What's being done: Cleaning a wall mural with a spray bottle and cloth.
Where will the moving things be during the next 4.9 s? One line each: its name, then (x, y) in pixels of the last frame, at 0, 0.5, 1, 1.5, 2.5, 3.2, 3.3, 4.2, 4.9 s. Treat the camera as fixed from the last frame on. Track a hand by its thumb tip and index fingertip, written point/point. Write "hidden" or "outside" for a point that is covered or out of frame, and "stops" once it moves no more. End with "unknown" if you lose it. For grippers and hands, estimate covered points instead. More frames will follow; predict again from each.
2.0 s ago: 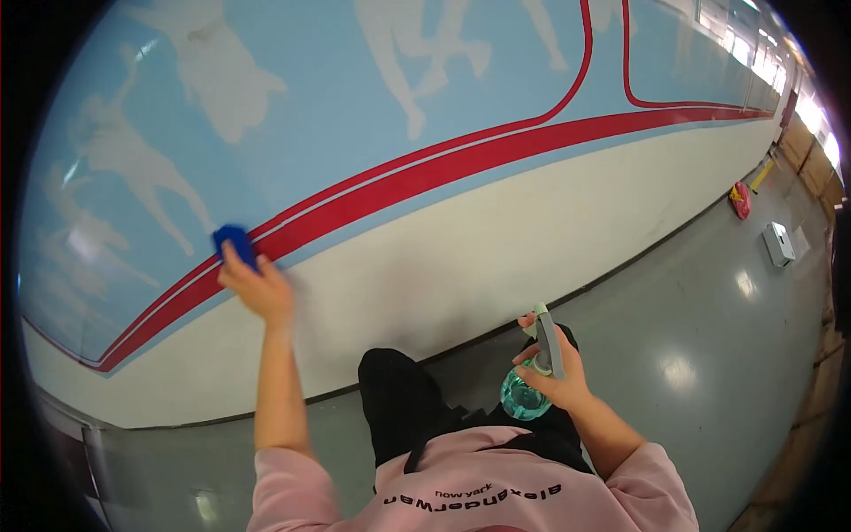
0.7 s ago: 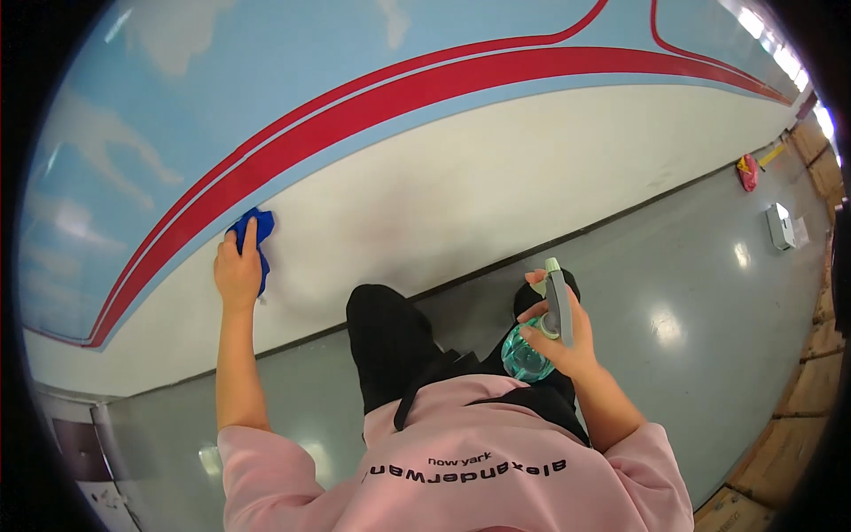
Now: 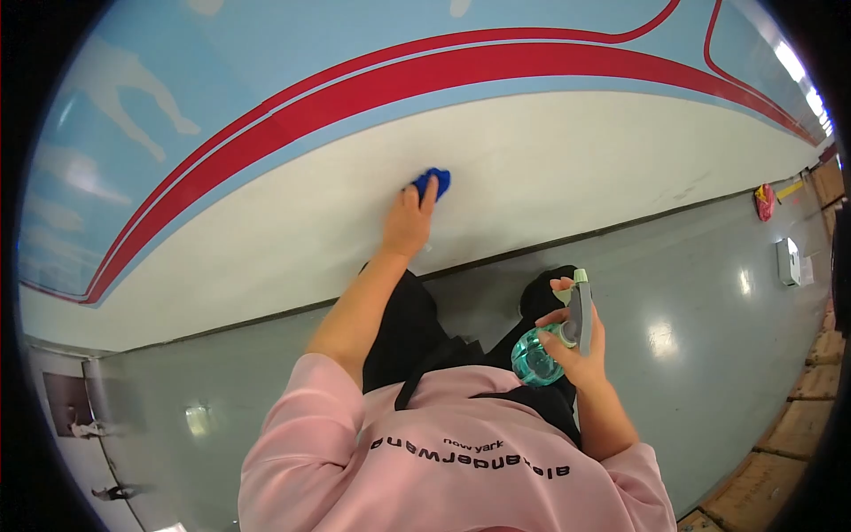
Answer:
blue cleaning cloth: (431, 186) (430, 190) (448, 200) (470, 141) (430, 307) (425, 321) (426, 323) (433, 296) (431, 302)
green spray bottle: (548, 346) (540, 338) (527, 345) (521, 342) (498, 337) (495, 227) (492, 226) (461, 354) (467, 349)
left hand: (419, 205)/(426, 178) (406, 200)/(428, 176) (433, 208)/(451, 186) (450, 133)/(478, 110) (422, 296)/(423, 281) (423, 310)/(422, 297) (422, 313)/(421, 297) (425, 296)/(430, 269) (431, 289)/(429, 265)
right hand: (539, 337)/(561, 281) (526, 329)/(553, 277) (510, 334)/(535, 287) (503, 331)/(529, 284) (481, 323)/(505, 279) (484, 195)/(512, 164) (477, 196)/(504, 161) (439, 344)/(444, 301) (445, 338)/(452, 294)

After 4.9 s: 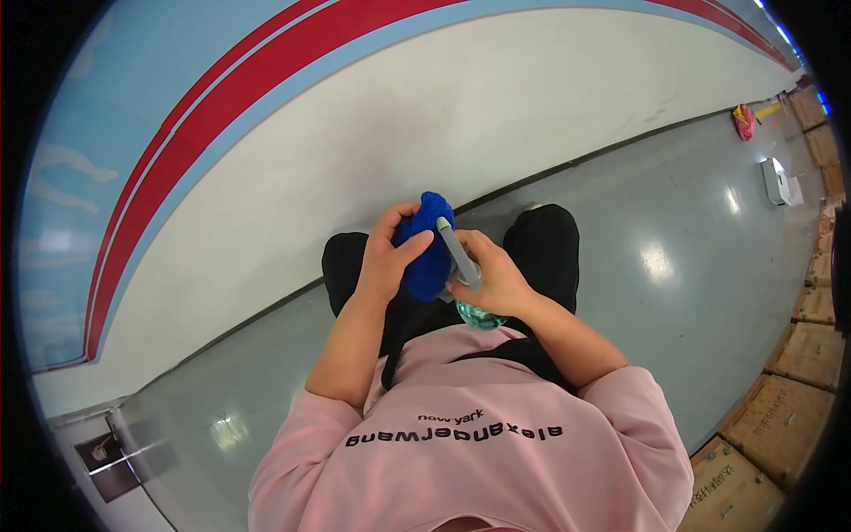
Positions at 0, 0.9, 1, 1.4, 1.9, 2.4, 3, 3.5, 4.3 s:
blue cleaning cloth: (425, 250) (400, 141) (397, 150) (424, 114) (410, 135) (403, 136) (395, 143) (402, 142) (408, 144)
green spray bottle: (475, 294) (488, 267) stops
left hand: (423, 235)/(415, 210) (402, 142)/(415, 116) (404, 150)/(418, 126) (398, 108)/(415, 81) (398, 123)/(414, 99) (396, 124)/(407, 102) (403, 123)/(409, 109) (402, 133)/(415, 110) (396, 141)/(410, 112)
right hand: (449, 286)/(447, 237) (479, 248)/(481, 219) stops

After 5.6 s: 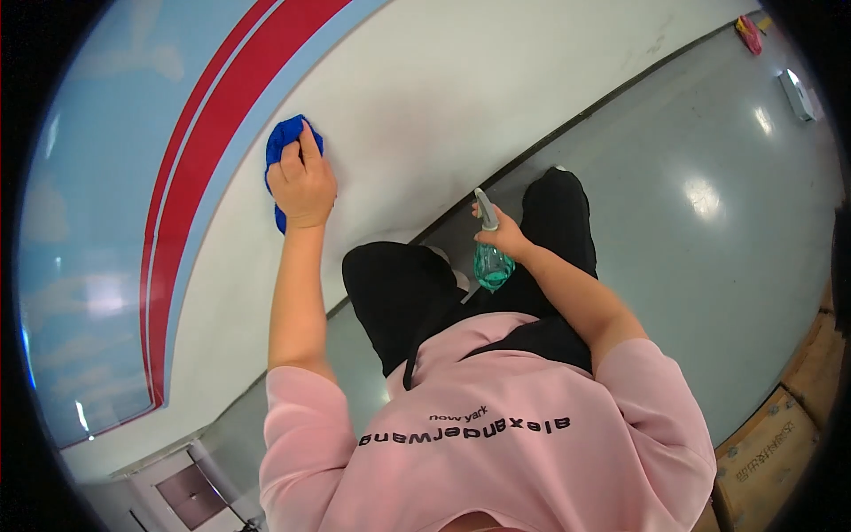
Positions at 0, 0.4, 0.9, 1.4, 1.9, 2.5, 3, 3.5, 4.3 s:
blue cleaning cloth: (290, 149) (362, 62) (364, 87) (325, 112) (365, 82) (222, 290) (339, 219) (233, 282) (250, 277)
green spray bottle: (492, 254) (492, 254) (491, 255) (490, 256) (492, 256) (498, 250) (503, 246) (501, 246) (510, 242)
left hand: (310, 152)/(299, 124) (381, 62)/(402, 32) (373, 99)/(383, 74) (331, 125)/(349, 90) (372, 91)/(387, 59) (198, 279)/(182, 292) (344, 225)/(332, 210) (215, 279)/(198, 290) (245, 273)/(231, 279)
right hand: (472, 236)/(471, 205) (473, 237)/(474, 206) (473, 237)/(474, 205) (470, 242)/(465, 210) (474, 237)/(473, 207) (480, 237)/(477, 205) (487, 232)/(486, 203) (487, 230)/(485, 202) (496, 225)/(495, 199)

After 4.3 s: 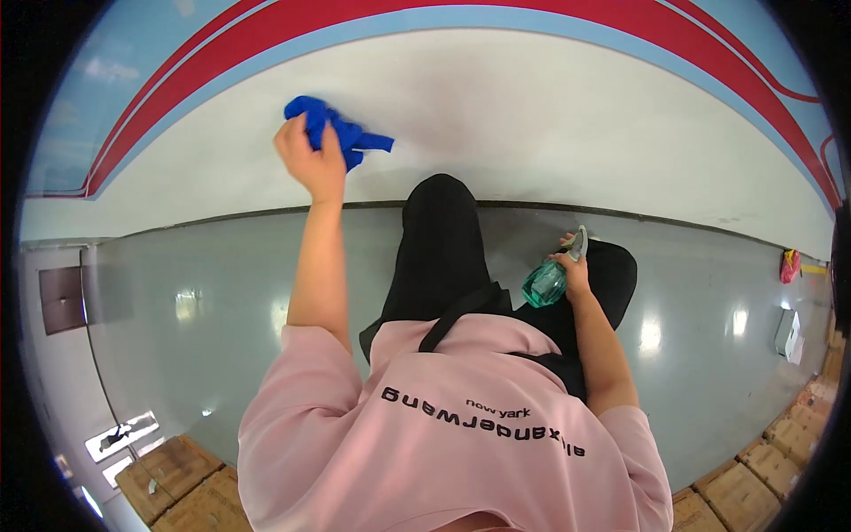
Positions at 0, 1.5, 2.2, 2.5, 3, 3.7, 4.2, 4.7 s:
blue cleaning cloth: (330, 129) (381, 159) (363, 156) (383, 154) (374, 151) (385, 155) (374, 154) (376, 155)
left hand: (327, 122)/(306, 114) (359, 135)/(357, 137) (351, 133)/(347, 136) (351, 128)/(347, 131) (343, 123)/(342, 123) (350, 122)/(350, 127) (345, 124)/(345, 124) (345, 128)/(342, 129)

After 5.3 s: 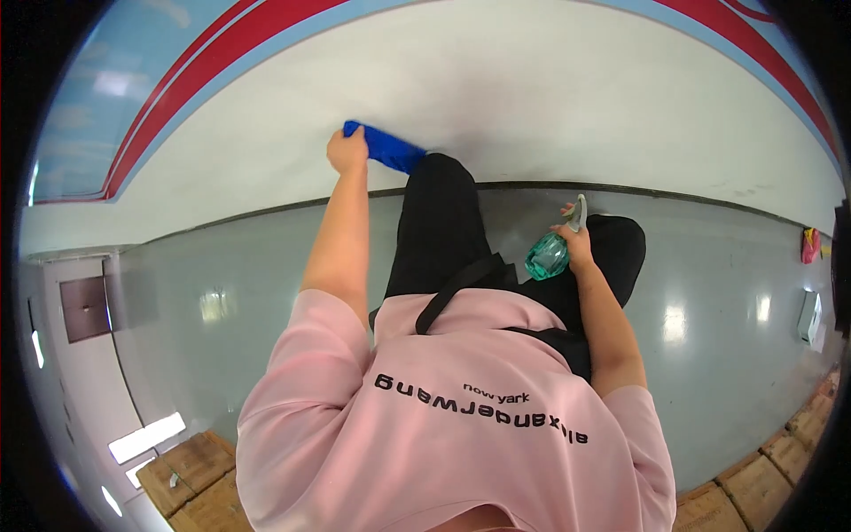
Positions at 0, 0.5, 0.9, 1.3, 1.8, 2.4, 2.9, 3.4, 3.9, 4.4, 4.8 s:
blue cleaning cloth: (386, 148) (384, 135) (467, 99) (462, 137) (531, 109) (540, 115) (554, 138) (593, 84) (539, 62) (543, 54) (498, 115)
left hand: (352, 128)/(349, 133) (356, 109)/(351, 116) (462, 87)/(447, 78) (475, 136)/(480, 130) (517, 85)/(520, 63) (513, 84)/(510, 69) (551, 117)/(563, 112) (562, 70)/(579, 43) (524, 66)/(513, 30) (525, 59)/(527, 23) (479, 116)/(494, 106)
right hand: (552, 228)/(562, 205) (549, 227)/(561, 205) (549, 227)/(560, 204) (547, 228)/(560, 204) (540, 226)/(553, 201) (536, 226)/(551, 201) (537, 226)/(551, 200) (533, 225)/(547, 199) (534, 227)/(547, 201) (535, 228)/(547, 202) (537, 230)/(552, 206)

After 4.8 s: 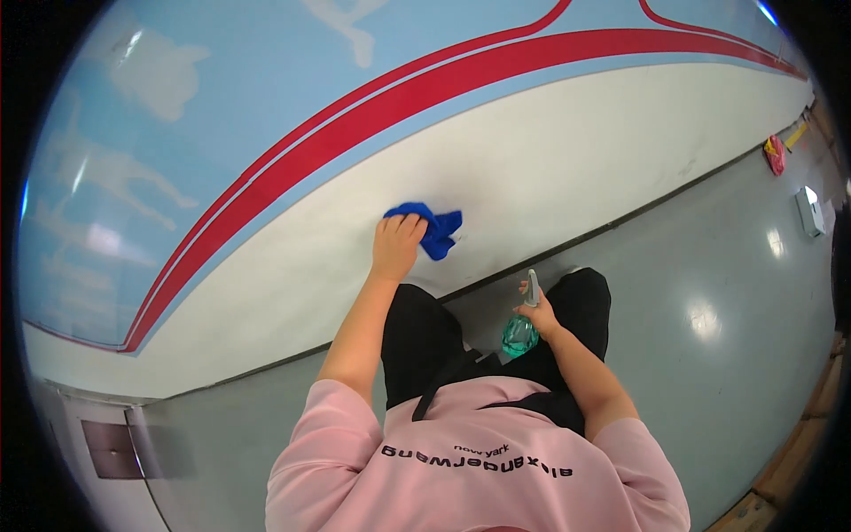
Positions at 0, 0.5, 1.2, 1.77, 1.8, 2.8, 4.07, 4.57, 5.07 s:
blue cleaning cloth: (427, 226) (285, 181) (333, 132) (331, 125) (333, 123) (332, 136) (379, 45) (456, 119) outside
left hand: (411, 233)/(420, 220) (261, 190)/(238, 164) (318, 146)/(303, 114) (322, 128)/(311, 90) (325, 116)/(312, 77) (326, 137)/(305, 97) outside (456, 133)/(465, 99) unknown

